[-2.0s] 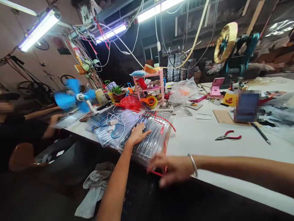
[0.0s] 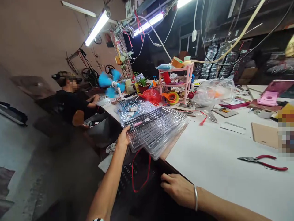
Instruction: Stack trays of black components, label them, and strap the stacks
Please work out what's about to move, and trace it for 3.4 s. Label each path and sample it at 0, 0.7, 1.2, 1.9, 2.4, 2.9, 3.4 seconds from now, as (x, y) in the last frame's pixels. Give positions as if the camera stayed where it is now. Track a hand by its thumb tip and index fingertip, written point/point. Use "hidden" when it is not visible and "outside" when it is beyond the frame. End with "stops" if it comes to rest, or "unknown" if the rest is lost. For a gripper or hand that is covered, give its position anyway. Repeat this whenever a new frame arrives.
clear tray with pink label: hidden (147, 124) (143, 121) (143, 119) (151, 131) (152, 133) (152, 133)
right hand: (166, 190)/(164, 191) (168, 190)/(168, 190) (166, 191)/(168, 190) (164, 189)/(169, 190) (158, 170)/(156, 172) (139, 114)/(141, 104) (131, 114)/(133, 105)

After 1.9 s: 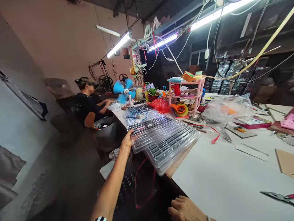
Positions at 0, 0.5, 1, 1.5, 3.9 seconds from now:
clear tray with pink label: (151, 128) (159, 141) (159, 144) (159, 144) (154, 136)
white charger with cable: (142, 115) (142, 115) (142, 115) (140, 115) (145, 108)
left hand: (134, 130)/(137, 129) (138, 139)/(140, 139) (135, 126)/(134, 126) (142, 124)/(143, 124) (131, 142)/(131, 141)
right hand: (168, 213)/(174, 215) (165, 188)/(162, 190) (147, 123)/(150, 112) (139, 121)/(142, 112) unknown

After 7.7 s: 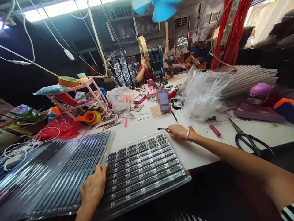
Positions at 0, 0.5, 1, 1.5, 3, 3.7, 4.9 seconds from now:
tray of black components: (140, 172) (155, 149) (155, 150) (151, 151) (152, 153) (154, 152) (153, 150)
clear ribbed plastic lid: (140, 171) (156, 147) (157, 147) (152, 150) (155, 116) (186, 116) (184, 119)
red-handled pliers: (165, 129) (188, 123) (188, 123) (188, 123) (188, 123) hidden hidden
left hand: (106, 166)/(102, 172) (122, 146)/(120, 151) (119, 165)/(120, 156) (114, 165)/(116, 158) (86, 180)/(93, 170) (129, 144)/(131, 146) (141, 145)/(141, 143)
right hand: (170, 132)/(170, 131) (186, 139)/(183, 134) (192, 138)/(191, 133) (180, 142)/(181, 137) (188, 131)/(185, 125) (210, 137)/(207, 132) (215, 139)/(207, 132)

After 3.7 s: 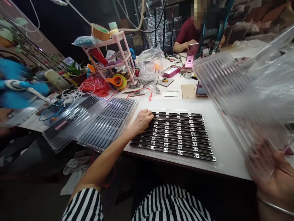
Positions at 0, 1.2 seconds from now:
clear ribbed plastic lid: (239, 107) (232, 111)
left hand: (150, 117)/(152, 120) (163, 124)/(163, 121)
right hand: (273, 150)/(263, 140) (277, 154)/(267, 141)

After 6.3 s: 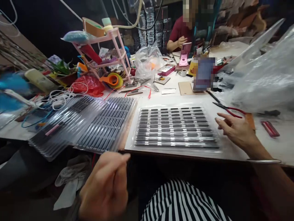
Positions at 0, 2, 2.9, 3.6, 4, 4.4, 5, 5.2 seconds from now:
tray of black components: (175, 128) (182, 129) (182, 128) (182, 128) (182, 130) (181, 129) (181, 133) (182, 133)
clear ribbed plastic tray: hidden (179, 127) (182, 122) (102, 123) stops
left hand: (129, 155)/(130, 146) (148, 118)/(143, 125) (139, 123)/(135, 115) (105, 144)/(93, 136) (146, 150)/(146, 137) (149, 152)/(142, 134) (147, 151)/(140, 136) (147, 151)/(139, 135)

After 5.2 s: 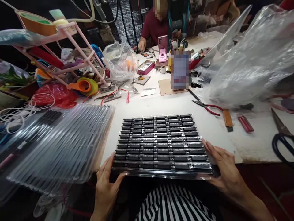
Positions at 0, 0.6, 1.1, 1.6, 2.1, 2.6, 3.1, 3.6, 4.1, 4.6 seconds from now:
tray of black components: (160, 144) (160, 143) (162, 139) (162, 140) (161, 139) (161, 139) (161, 141) (162, 140) (160, 138) (159, 138)
left hand: (124, 170)/(112, 155) (126, 170)/(112, 154) (127, 168)/(113, 153) (129, 169)/(116, 154) (128, 168)/(113, 155) (128, 168)/(111, 155) (126, 168)/(113, 154) (128, 169)/(117, 155) (129, 169)/(115, 153) (129, 169)/(120, 152)
right hand: (200, 172)/(209, 145) (198, 175)/(208, 144) (201, 167)/(209, 138) (203, 162)/(206, 139) (204, 160)/(206, 139) (204, 157)/(205, 138) (208, 156)/(205, 138) (206, 156)/(204, 139) (202, 161)/(202, 138) (201, 163)/(201, 139)

